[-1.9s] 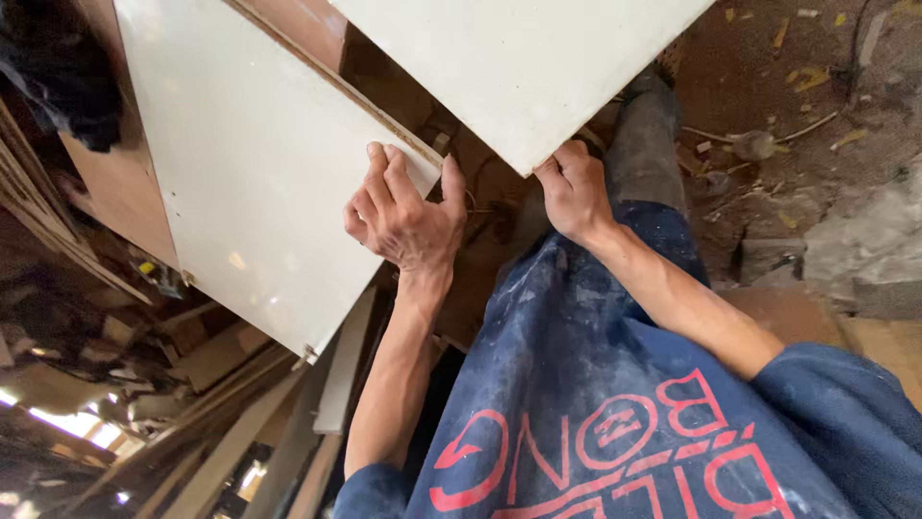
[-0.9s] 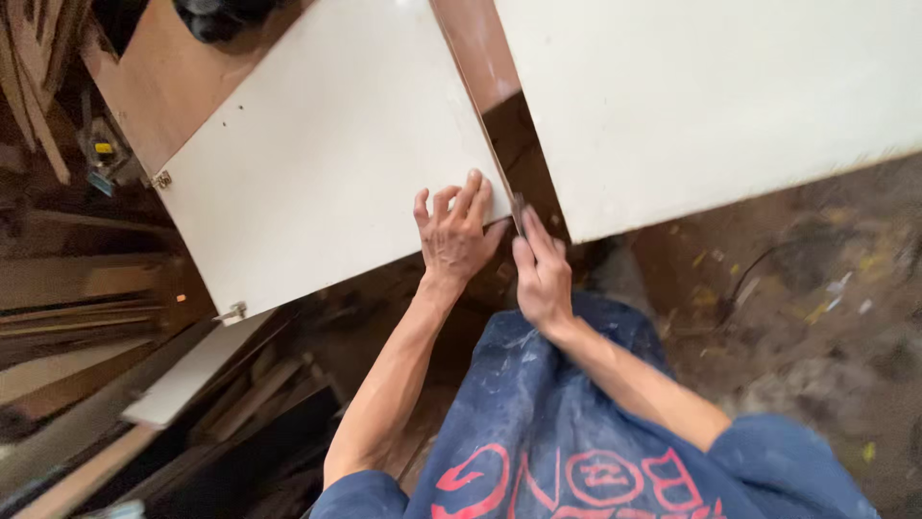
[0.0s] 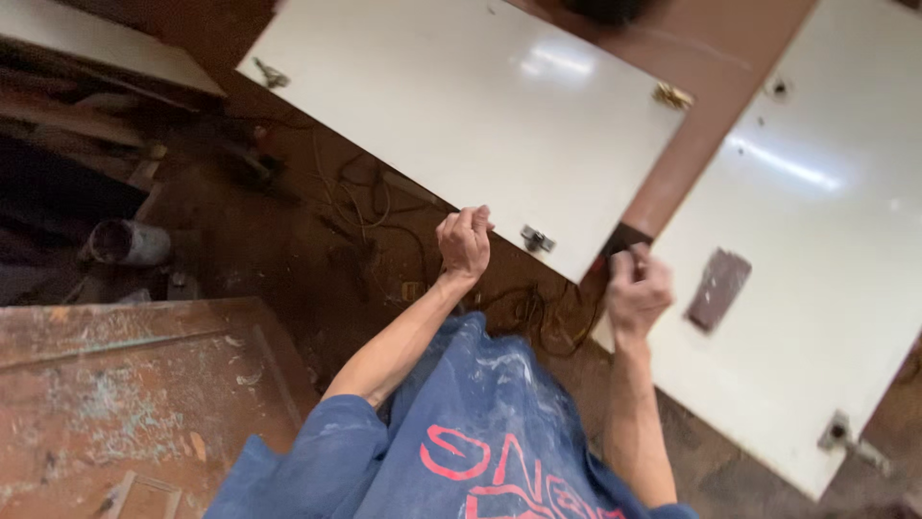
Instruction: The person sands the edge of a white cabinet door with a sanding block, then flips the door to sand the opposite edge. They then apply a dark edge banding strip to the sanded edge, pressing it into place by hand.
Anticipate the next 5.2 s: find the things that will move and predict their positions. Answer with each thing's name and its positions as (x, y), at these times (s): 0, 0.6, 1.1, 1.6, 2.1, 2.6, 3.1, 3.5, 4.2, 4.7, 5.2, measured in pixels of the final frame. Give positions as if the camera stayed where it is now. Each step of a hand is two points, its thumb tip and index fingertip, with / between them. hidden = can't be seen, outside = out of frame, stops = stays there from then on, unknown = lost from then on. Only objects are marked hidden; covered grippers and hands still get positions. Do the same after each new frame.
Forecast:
white cabinet door with hinges and brass latches: (468, 115) (451, 117) (463, 108) (436, 106) (432, 93) (440, 79) (438, 63) (416, 83) (394, 85) (410, 94) (395, 70)
left hand: (487, 207)/(486, 214) (410, 178)/(406, 192) (416, 171)/(413, 182) (389, 168)/(390, 177) (382, 162)/(373, 174) (374, 145)/(374, 148) (361, 142)/(372, 153) (383, 173)/(396, 186) (352, 184)/(366, 198) (332, 177)/(353, 189) (323, 164)/(336, 181)
right hand: (626, 252)/(636, 249) (521, 228)/(529, 220) (526, 226)/(533, 220) (502, 229)/(510, 221) (481, 232)/(486, 225) (454, 230)/(462, 228) (440, 232)/(447, 214) (602, 96)/(609, 78) (546, 135)/(560, 157) (535, 141)/(539, 159) (526, 155)/(529, 172)

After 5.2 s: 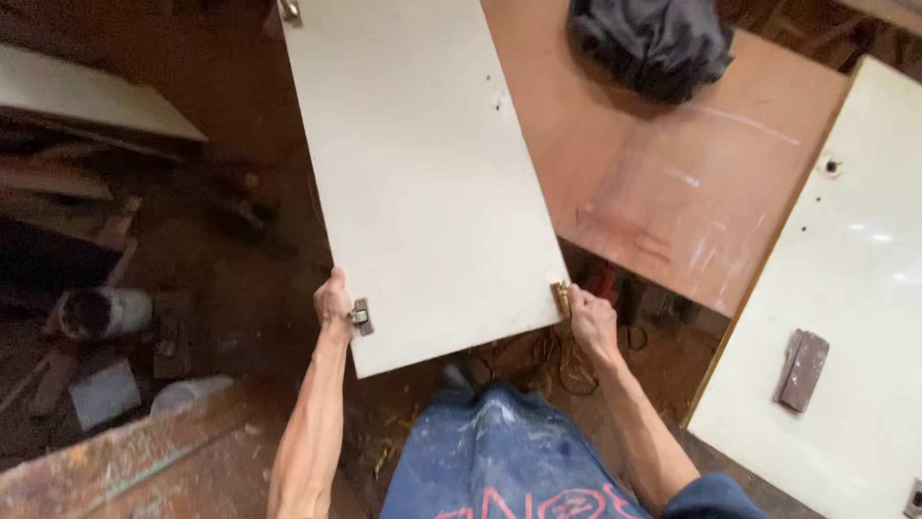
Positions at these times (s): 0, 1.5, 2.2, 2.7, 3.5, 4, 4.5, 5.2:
white cabinet door with hinges and brass latches: (418, 159) (450, 164) (496, 182) (446, 182) stops
left hand: (337, 269)/(351, 288) (358, 376)/(348, 372) (282, 316)/(286, 309) (285, 280)/(283, 270) (262, 155)/(262, 157) (255, 70)/(260, 71) outside outside
right hand: (574, 284)/(570, 294) (441, 356)/(436, 344) (421, 303)/(433, 303) (321, 240)/(349, 231) (224, 129)/(246, 121) (221, 74)/(247, 73) (222, 33)/(246, 35) outside

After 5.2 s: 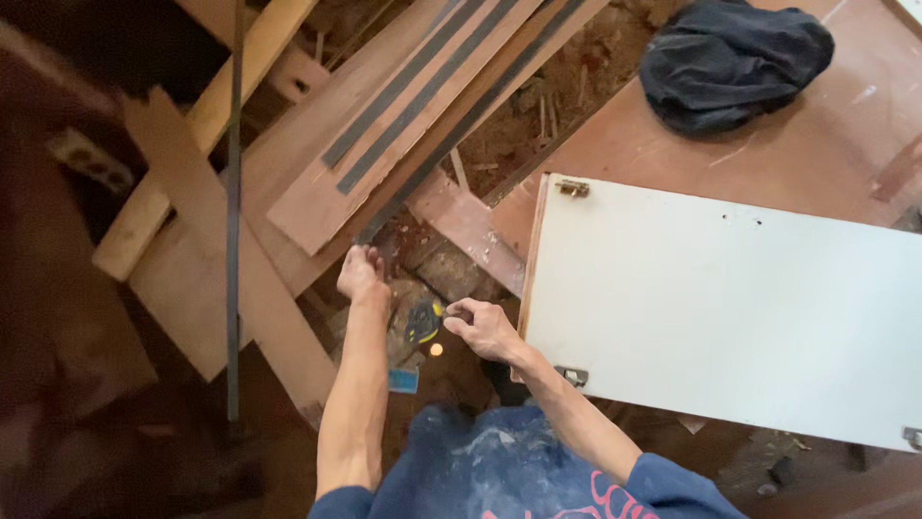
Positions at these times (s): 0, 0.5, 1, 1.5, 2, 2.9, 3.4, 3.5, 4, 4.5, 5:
dark edge banding strip: (473, 115) (495, 90) (501, 137) (548, 289) outside outside outside outside outside outside outside
left hand: (356, 248)/(359, 247) (365, 227)/(366, 230) (395, 291)/(396, 292) (348, 398)/(347, 385) (468, 464)/(480, 448) outside outside outside outside outside outside
right hand: (445, 321)/(448, 309) (439, 283)/(439, 282) (479, 238)/(456, 242) (480, 274)/(458, 267) outside/(808, 487) outside outside outside outside outside outside

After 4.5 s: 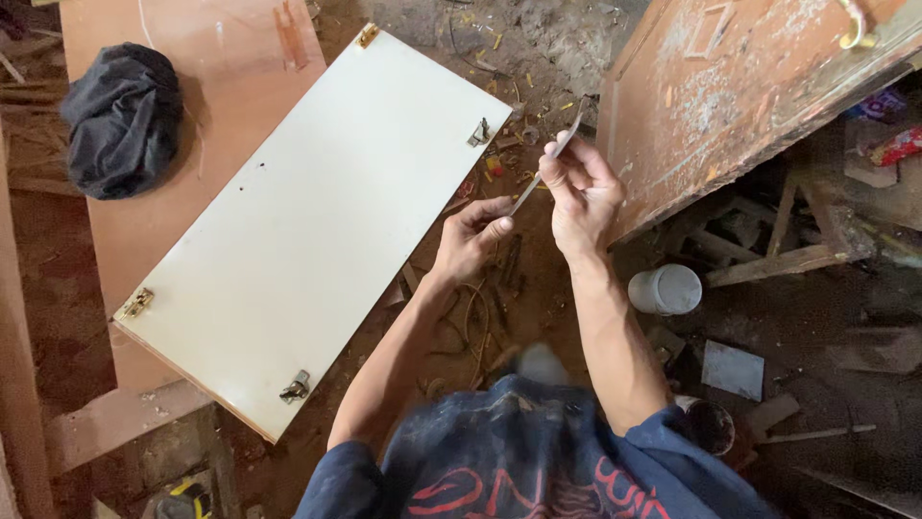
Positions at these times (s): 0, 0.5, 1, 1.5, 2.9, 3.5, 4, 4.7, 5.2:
dark edge banding strip: (524, 195) (495, 209) (404, 338) (380, 401) (398, 247) (409, 172) (414, 147) (464, 188) (448, 172)
left hand: (510, 222)/(509, 201) (479, 237)/(481, 224) (435, 267)/(427, 254) (409, 299)/(398, 285) (417, 233)/(402, 213) (425, 193)/(409, 181) (427, 131)/(410, 145) (450, 158)/(443, 174) (447, 164)/(448, 168)
right hand: (545, 161)/(560, 137) (514, 170)/(517, 148) (456, 200)/(461, 188) (421, 225)/(427, 221) (438, 127)/(442, 124) (400, 43)/(402, 43) outside outside outside

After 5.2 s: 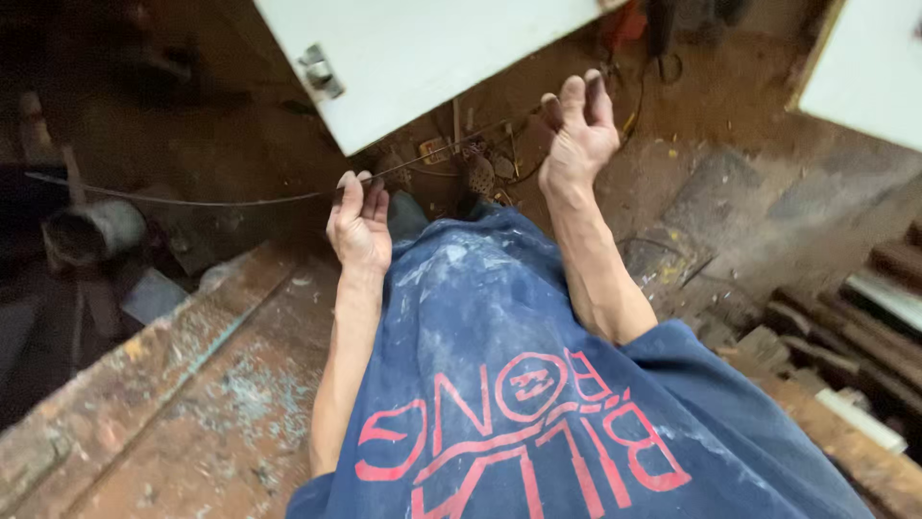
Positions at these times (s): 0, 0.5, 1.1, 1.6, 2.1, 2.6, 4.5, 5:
dark edge banding strip: (329, 193) (359, 177) (361, 181) (351, 175) (352, 177) (353, 176) (339, 155) (343, 154)
left hand: (349, 183)/(349, 175) (352, 177)/(360, 169) (353, 176)/(361, 172) (359, 171)/(363, 167) (362, 170)/(367, 166) (361, 169)/(364, 163) (357, 148)/(365, 147) (374, 145)/(380, 143)
right hand: (576, 85)/(589, 70) (590, 47)/(598, 33) (593, 43)/(598, 29) (603, 30)/(598, 18) stops

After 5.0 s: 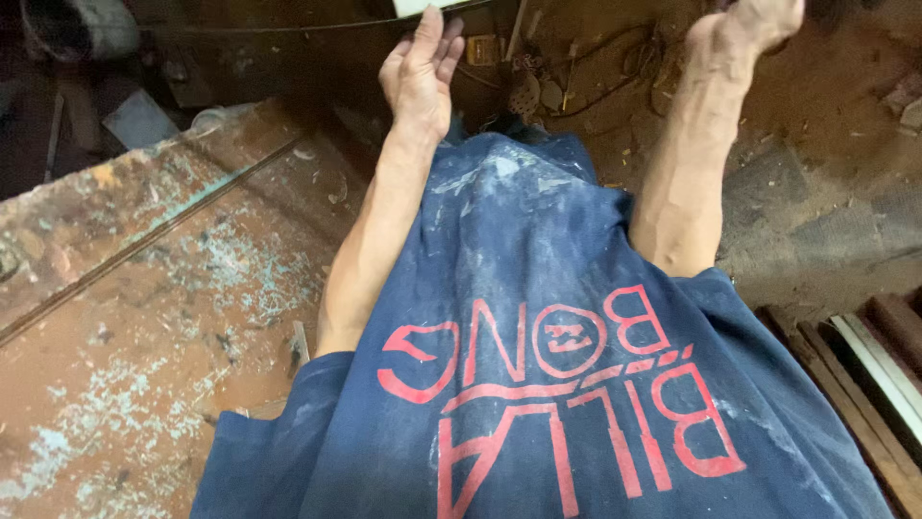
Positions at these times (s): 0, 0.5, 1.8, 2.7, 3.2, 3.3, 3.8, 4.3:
left hand: (431, 19)/(435, 22) (408, 21)/(408, 22) (419, 7)/(417, 9) (423, 10)/(422, 16) (422, 11)/(421, 13) (421, 10)/(420, 12) (415, 10)/(415, 12) (413, 7)/(413, 9)

